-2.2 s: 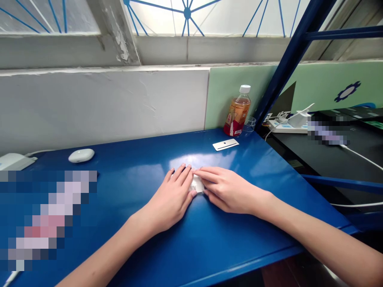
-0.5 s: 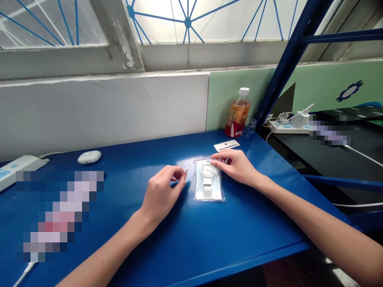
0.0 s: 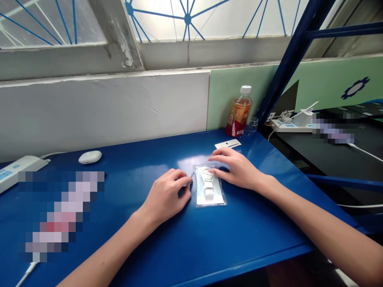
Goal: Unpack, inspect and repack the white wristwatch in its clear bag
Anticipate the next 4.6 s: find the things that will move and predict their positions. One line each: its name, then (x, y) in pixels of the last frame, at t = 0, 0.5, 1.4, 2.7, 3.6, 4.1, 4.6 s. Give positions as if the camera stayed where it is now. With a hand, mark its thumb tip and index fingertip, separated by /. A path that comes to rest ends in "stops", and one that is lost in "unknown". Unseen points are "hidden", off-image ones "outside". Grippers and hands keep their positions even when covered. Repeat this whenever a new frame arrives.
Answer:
clear plastic bag with white card and round tag: (209, 186) (206, 186) (198, 180) stops
left hand: (188, 185)/(193, 185) (200, 198)/(195, 162) (197, 198)/(194, 169) (187, 177)/(193, 168) (194, 190)/(197, 167) (194, 190)/(196, 169) (195, 190)/(196, 171)
right hand: (211, 171)/(208, 163) (215, 200)/(201, 165) (213, 187)/(207, 169) (213, 167)/(209, 166) (212, 189)/(205, 168) (216, 175)/(207, 168) (215, 177)/(209, 173)

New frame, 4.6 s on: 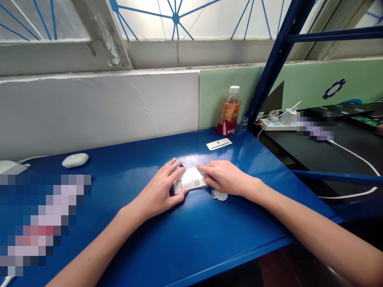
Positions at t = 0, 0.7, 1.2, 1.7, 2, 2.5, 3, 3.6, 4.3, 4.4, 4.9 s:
clear plastic bag with white card and round tag: (191, 179) (191, 178) (193, 178) (193, 178) (194, 178) (191, 178) (189, 177) (188, 177) (187, 170) (185, 170) (185, 172)
white wristwatch: hidden hidden hidden hidden hidden hidden (201, 172) (206, 175) (208, 164) (212, 158) (221, 143)
left hand: (186, 190)/(187, 171) (194, 190)/(192, 165) (194, 186)/(191, 167) (195, 187)/(190, 167) (195, 187)/(191, 167) (195, 189)/(187, 164) (192, 185)/(188, 169) (190, 185)/(187, 171) (187, 182)/(183, 165) stops
right hand: (206, 176)/(200, 172) (204, 177)/(198, 174) (204, 177)/(198, 175) (205, 177)/(199, 179) (208, 173)/(199, 171) (208, 173)/(203, 177) (203, 178)/(200, 173) (205, 183)/(200, 173) (209, 169)/(202, 164) (211, 163)/(206, 159) (227, 134)/(224, 137)

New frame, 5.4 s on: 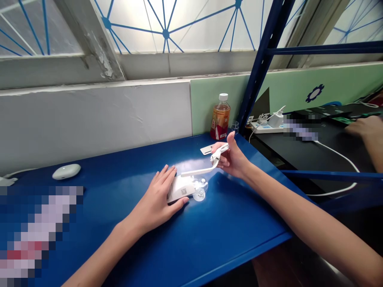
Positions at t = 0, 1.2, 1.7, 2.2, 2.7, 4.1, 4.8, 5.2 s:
clear plastic bag with white card and round tag: (183, 187) (168, 191) stops
white wristwatch: (218, 155) (192, 165) (193, 163) stops
left hand: (186, 197)/(179, 169) (202, 178)/(216, 186) (203, 176)/(213, 187) (202, 176)/(211, 189) (202, 178)/(215, 192) (200, 177)/(211, 190) (200, 178)/(208, 188) (201, 178)/(211, 191)
right hand: (231, 129)/(214, 154) (192, 141)/(174, 156) (190, 145)/(170, 148) (187, 149)/(170, 156) (190, 145)/(169, 157) (194, 146)/(170, 160) (195, 145)/(171, 161) (194, 144)/(176, 160)

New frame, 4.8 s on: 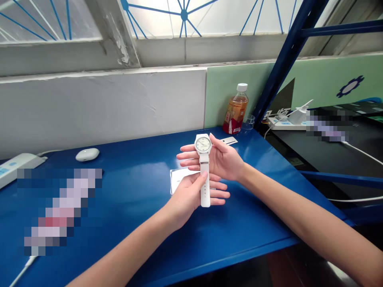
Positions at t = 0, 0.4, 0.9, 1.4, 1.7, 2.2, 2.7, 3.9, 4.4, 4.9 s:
white wristwatch: (203, 152) (204, 152) (210, 156) (211, 158) (210, 158) (208, 159) (206, 157) (207, 162) stops
left hand: (212, 170)/(220, 180) (214, 170)/(222, 183) (216, 172)/(224, 182) (223, 178)/(232, 188) (222, 178)/(233, 189) (223, 183)/(237, 193) (215, 179)/(230, 189) (216, 172)/(225, 185) (217, 172)/(223, 181) (217, 171)/(219, 179)
right hand: (208, 136)/(184, 150) (207, 135)/(190, 150) (206, 136)/(193, 142) (201, 149)/(187, 145) (200, 147)/(185, 142) (200, 142)/(183, 147) (208, 134)/(182, 152) (201, 145)/(182, 152) (200, 143)/(184, 147) (207, 138)/(185, 143)

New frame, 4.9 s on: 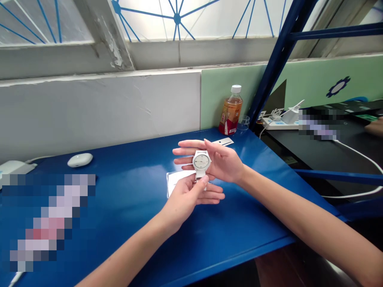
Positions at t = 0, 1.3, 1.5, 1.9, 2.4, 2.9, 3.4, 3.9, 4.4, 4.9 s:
white wristwatch: (201, 163) (198, 159) (197, 158) (198, 159) (199, 161) (198, 160) (199, 163) (201, 159) (203, 161) (206, 154)
left hand: (213, 173)/(216, 181) (209, 170)/(212, 178) (208, 170)/(207, 173) (209, 171)/(209, 172) (212, 174)/(216, 182) (209, 172)/(212, 180) (194, 166)/(214, 176) (206, 175)/(217, 177) (212, 179)/(222, 187) (211, 175)/(219, 184)
right hand: (203, 140)/(181, 146) (198, 145)/(181, 145) (198, 144)/(183, 143) (197, 146)/(181, 144) (199, 147)/(180, 149) (201, 148)/(179, 150) (199, 150)/(187, 143) (203, 139)/(195, 138) (198, 155)/(183, 147) (201, 145)/(191, 136)

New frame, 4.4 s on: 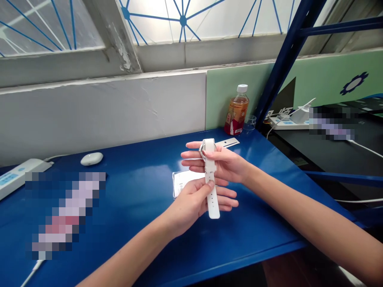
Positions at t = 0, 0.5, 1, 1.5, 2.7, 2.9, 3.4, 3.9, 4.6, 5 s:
clear plastic bag with white card and round tag: (184, 179) (184, 179) (184, 179) (184, 179) (184, 179) (184, 179) (184, 179) (184, 179) (184, 179) (201, 180)
white wristwatch: (209, 160) (212, 153) (210, 150) (210, 155) (208, 163) (208, 163) (209, 163) (209, 164) (206, 162) (215, 158)
left hand: (218, 179)/(228, 186) (217, 174)/(225, 184) (201, 164)/(220, 174) (216, 173)/(216, 164) (218, 174)/(223, 185) (218, 173)/(223, 185) (219, 174)/(224, 187) (220, 175)/(225, 186) (203, 173)/(205, 164) (208, 191)/(205, 161)
right hand: (204, 154)/(189, 147) (207, 145)/(197, 136) (217, 133)/(197, 133) (210, 149)/(214, 149) (210, 136)/(186, 148) (210, 136)/(186, 149) (211, 133)/(186, 148) (212, 133)/(188, 150) (213, 157)/(203, 155) (218, 151)/(214, 154)

